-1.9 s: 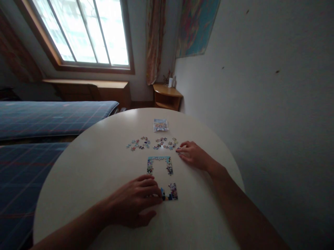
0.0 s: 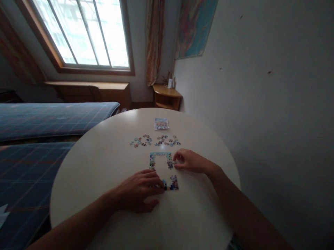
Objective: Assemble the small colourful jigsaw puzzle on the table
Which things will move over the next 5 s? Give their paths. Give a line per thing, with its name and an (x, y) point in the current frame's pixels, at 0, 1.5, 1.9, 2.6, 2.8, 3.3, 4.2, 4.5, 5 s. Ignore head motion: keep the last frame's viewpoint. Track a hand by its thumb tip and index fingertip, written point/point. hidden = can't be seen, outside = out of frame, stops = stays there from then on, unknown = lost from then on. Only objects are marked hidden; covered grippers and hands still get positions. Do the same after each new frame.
dark multicoloured jigsaw piece: (174, 163) (165, 174) (160, 170) (159, 174) (158, 172) (156, 182) hidden hidden hidden
left hand: (158, 202)/(166, 194) (159, 199)/(165, 196) (157, 176)/(159, 175) (158, 176)/(157, 176) (157, 174)/(155, 175) (152, 190)/(158, 169) (153, 188)/(158, 185) (152, 192)/(159, 191) (153, 193)/(162, 189)
right hand: (176, 167)/(175, 162) (166, 175)/(163, 176) (160, 170)/(162, 167) (157, 174)/(161, 162) (157, 173)/(160, 168) (159, 182)/(157, 183) (167, 165)/(167, 165) (178, 154)/(178, 154) (184, 150)/(182, 143)

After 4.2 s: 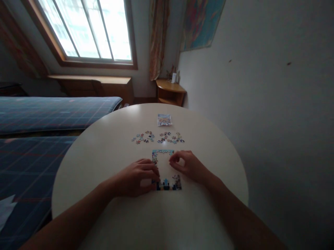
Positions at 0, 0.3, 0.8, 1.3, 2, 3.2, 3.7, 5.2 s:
dark blue jigsaw piece: (150, 137) (150, 137) (150, 137) (150, 137) (150, 137) (160, 149) (170, 168) (172, 178)
left hand: (155, 186)/(161, 184) (154, 190)/(161, 190) (155, 191)/(165, 188) (155, 191)/(165, 188) (129, 143)/(129, 141) (158, 148)/(159, 149) (170, 169)/(168, 168) (169, 191)/(174, 166)
right hand: (170, 163)/(170, 163) (182, 152)/(181, 151) (188, 148)/(185, 141) (185, 147)/(182, 142) (185, 148)/(183, 142) (178, 151)/(176, 146) (171, 170)/(173, 169) (173, 180)/(173, 179)

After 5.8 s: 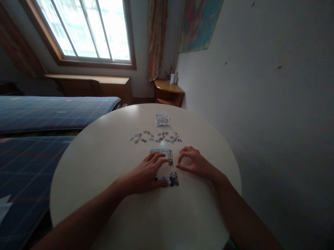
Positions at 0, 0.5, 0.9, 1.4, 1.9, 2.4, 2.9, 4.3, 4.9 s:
light blue jigsaw piece: hidden hidden (175, 140) (173, 140) (173, 142) (173, 145) (173, 147) (161, 159) (161, 159)
left hand: (168, 185)/(171, 162) (163, 176)/(167, 157) (148, 151)/(148, 143) (151, 153)/(152, 144) (152, 154)/(154, 146) (152, 153)/(153, 146) (148, 148)/(148, 143) (150, 140)/(151, 139) (152, 141)/(154, 141)
right hand: (176, 166)/(178, 164) (179, 158)/(179, 155) (177, 146)/(175, 141) (173, 143)/(172, 140) (173, 146)/(173, 142) (174, 148)/(173, 144) (173, 150)/(172, 145) (168, 155)/(166, 151) (166, 149)/(163, 144)

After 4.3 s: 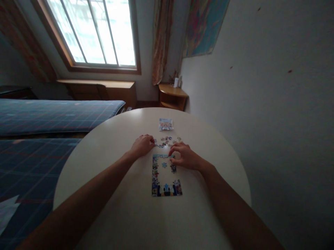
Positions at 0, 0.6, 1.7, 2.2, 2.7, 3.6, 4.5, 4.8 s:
light blue jigsaw piece: (154, 144) (156, 145) (159, 149) (157, 151) (161, 156) (160, 154) (158, 159) (158, 160)
left hand: (153, 145)/(154, 144) (155, 146)/(157, 146) (163, 164)/(161, 150) (157, 158)/(157, 152) (160, 160)/(159, 158) (159, 155)/(159, 157) (153, 161)/(156, 156) (155, 159)/(156, 156)
right hand: (171, 161)/(169, 157) (169, 155)/(166, 149) (170, 154)/(167, 146) (165, 157)/(162, 146) (163, 156)/(159, 148) (161, 158)/(159, 155) (161, 163)/(158, 161) (162, 163)/(158, 160)

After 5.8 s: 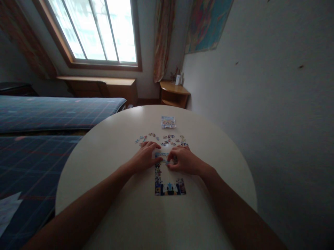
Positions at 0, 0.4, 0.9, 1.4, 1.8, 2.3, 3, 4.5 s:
pale blue patterned jigsaw piece: (157, 138) (157, 138) (157, 138) (157, 138) (157, 138) (167, 144) (167, 158) (168, 160)
left hand: (161, 158)/(160, 149) (161, 159)/(160, 149) (161, 159)/(161, 149) (157, 140)/(158, 138) (157, 140)/(158, 139) (164, 143)/(165, 144) (165, 158)/(167, 157) (165, 163)/(170, 162)
right hand: (168, 166)/(169, 162) (168, 163)/(168, 159) (167, 163)/(166, 163) (170, 158)/(169, 155) (173, 153)/(172, 151) (170, 150)/(168, 147) (174, 160)/(172, 158) (173, 156)/(172, 156)

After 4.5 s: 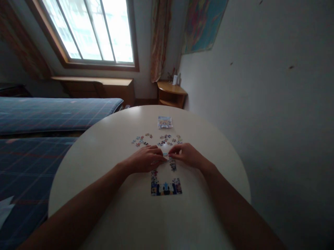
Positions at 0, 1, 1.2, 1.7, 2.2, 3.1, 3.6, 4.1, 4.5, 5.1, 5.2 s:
blue and white jigsaw piece: (159, 144) (159, 144) (159, 144) (159, 144) (159, 144) (161, 145) (164, 143) (164, 145) (164, 152) (165, 169) (164, 170)
left hand: (161, 163)/(167, 162) (161, 164)/(167, 164) (161, 164)/(166, 164) (163, 163)/(167, 163) (157, 145)/(160, 141) (160, 146)/(161, 146) (162, 143)/(162, 144) (163, 147)/(163, 149) (162, 152)/(162, 153) (142, 140)/(143, 139) (140, 140)/(141, 139)
right hand: (170, 156)/(169, 156) (172, 173)/(168, 155) (172, 172)/(168, 156) (170, 166)/(168, 155) (172, 149)/(169, 145) (170, 151)/(167, 146) (166, 146)/(165, 144) (166, 148)/(164, 147) (166, 158)/(164, 152) (168, 172)/(166, 168) (168, 174)/(166, 170)

